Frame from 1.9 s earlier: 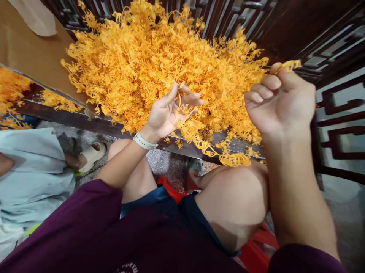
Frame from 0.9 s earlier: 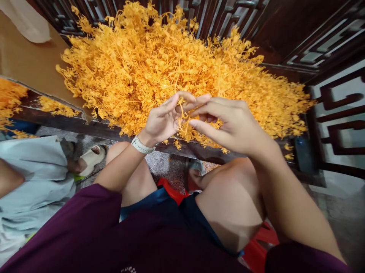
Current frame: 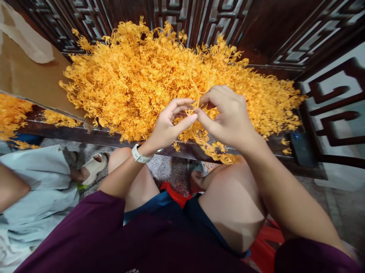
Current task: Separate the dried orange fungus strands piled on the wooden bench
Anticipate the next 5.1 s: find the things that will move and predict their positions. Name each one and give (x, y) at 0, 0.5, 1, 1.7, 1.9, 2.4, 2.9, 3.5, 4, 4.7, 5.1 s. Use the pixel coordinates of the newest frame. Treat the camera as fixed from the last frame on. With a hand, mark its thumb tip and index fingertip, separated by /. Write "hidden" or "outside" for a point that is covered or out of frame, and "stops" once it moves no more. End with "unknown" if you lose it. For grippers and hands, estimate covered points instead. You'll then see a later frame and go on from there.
branching orange strand cluster: (200, 130) (183, 128) (185, 144) (158, 157) (170, 121) (177, 128) (175, 113) (184, 126) (197, 124) (201, 137) (193, 132)
small orange tuft: hidden hidden (194, 108) (211, 115) (248, 45) hidden hidden hidden hidden hidden hidden
left hand: (195, 120)/(194, 104) (189, 107)/(191, 112) (189, 125)/(186, 129) (160, 108)/(159, 123) (159, 88)/(165, 96) (172, 97)/(171, 100) (184, 104)/(184, 105) (189, 128)/(191, 103) (192, 114)/(193, 114) (180, 98)/(175, 127) (185, 105)/(186, 121)
right hand: (197, 110)/(202, 110) (200, 106)/(203, 104) (195, 114)/(197, 114) (208, 121)/(207, 118) (272, 53)/(240, 68) (199, 116)/(194, 117) (187, 104)/(190, 103) (194, 96)/(195, 98) (190, 104)/(190, 104) (182, 106)/(187, 117) (185, 98)/(190, 115)

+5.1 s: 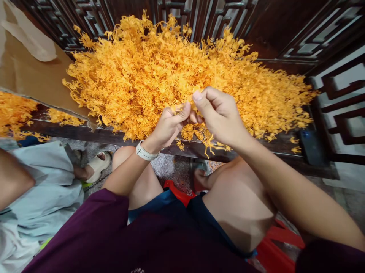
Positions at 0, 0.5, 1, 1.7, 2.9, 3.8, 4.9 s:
branching orange strand cluster: (201, 130) (203, 146) (171, 122) (182, 109) (190, 108) hidden hidden
branching orange strand cluster: hidden hidden hidden hidden hidden (187, 108) (201, 103)
left hand: (193, 102)/(193, 120) (184, 94)/(182, 128) (171, 93)/(172, 122) (180, 110)/(190, 112) (194, 104)/(191, 109) (183, 96)/(185, 100) (195, 106)/(195, 108)
right hand: (194, 95)/(197, 113) (190, 97)/(189, 121) (218, 73)/(225, 105) (266, 28)/(244, 63) (191, 117)/(197, 104) (259, 91)/(277, 59) (213, 105)/(220, 110)

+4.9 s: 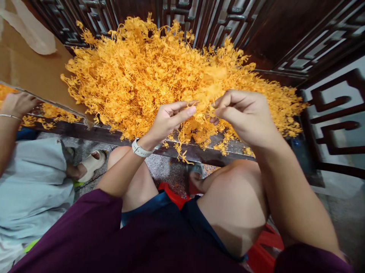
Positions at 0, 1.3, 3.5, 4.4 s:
branching orange strand cluster: (202, 108) (244, 87) hidden hidden
branching orange strand cluster: hidden hidden (179, 107) (187, 133)
left hand: (196, 110)/(195, 112) (130, 71)/(134, 75) (176, 101)/(181, 99) (179, 130)/(179, 133)
right hand: (214, 111)/(220, 116) (234, 94)/(249, 92) unknown

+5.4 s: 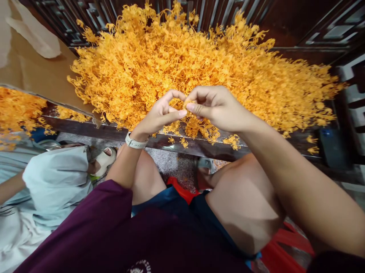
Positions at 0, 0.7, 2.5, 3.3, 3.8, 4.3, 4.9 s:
branching orange strand cluster: (188, 108) (187, 99) (138, 84) (185, 92) (187, 108) (192, 129) (192, 136)
left hand: (186, 116)/(186, 103) (177, 95)/(176, 91) (129, 75)/(144, 80) (174, 93)/(176, 94) (195, 112)/(186, 102) (194, 117)/(185, 120) (187, 122)/(190, 129)
right hand: (183, 108)/(189, 110) (193, 98)/(193, 99) (271, 67)/(279, 57) (199, 84)/(201, 85) (186, 102)/(190, 100) (186, 109)/(193, 111) (195, 123)/(201, 121)

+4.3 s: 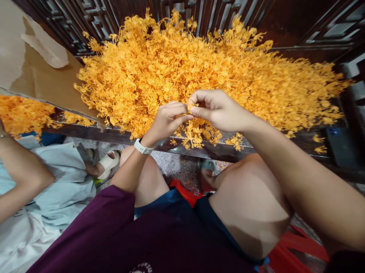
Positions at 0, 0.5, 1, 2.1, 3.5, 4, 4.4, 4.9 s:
branching orange strand cluster: (192, 130) (192, 138) (184, 145) (175, 116) (175, 140) (174, 147) (170, 153) (168, 162)
left hand: (194, 119)/(185, 122) (187, 124)/(190, 131) (187, 129)/(186, 135) (150, 89)/(165, 91) (197, 121)/(194, 120) (188, 136)/(182, 134) (184, 144)/(180, 142) (183, 149)/(186, 152)
right hand: (186, 111)/(192, 113) (194, 125)/(201, 123) (194, 123)/(199, 124) (270, 68)/(273, 51) (181, 108)/(189, 105) (182, 121)/(189, 116) (182, 131)/(193, 125) (197, 134)/(194, 128)

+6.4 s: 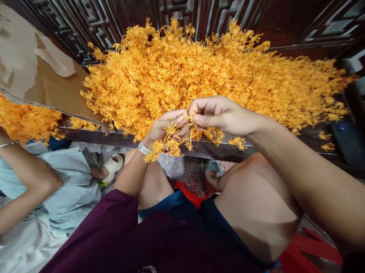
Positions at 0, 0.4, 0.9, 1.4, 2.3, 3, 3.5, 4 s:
branching orange strand cluster: (171, 140) (166, 127) (183, 132) (181, 132) (178, 137) (178, 132) (184, 131) (189, 135)
left hand: (185, 115)/(180, 126) (169, 104)/(167, 107) (189, 108)/(185, 112) (186, 107)/(182, 111) (184, 111)/(180, 121) (170, 94)/(173, 103) (175, 97)/(177, 103) (201, 134)/(200, 128)
right hand: (192, 121)/(197, 122) (219, 89)/(220, 88) (217, 97)/(216, 87) (195, 118)/(195, 114) (191, 131)/(201, 132) unknown

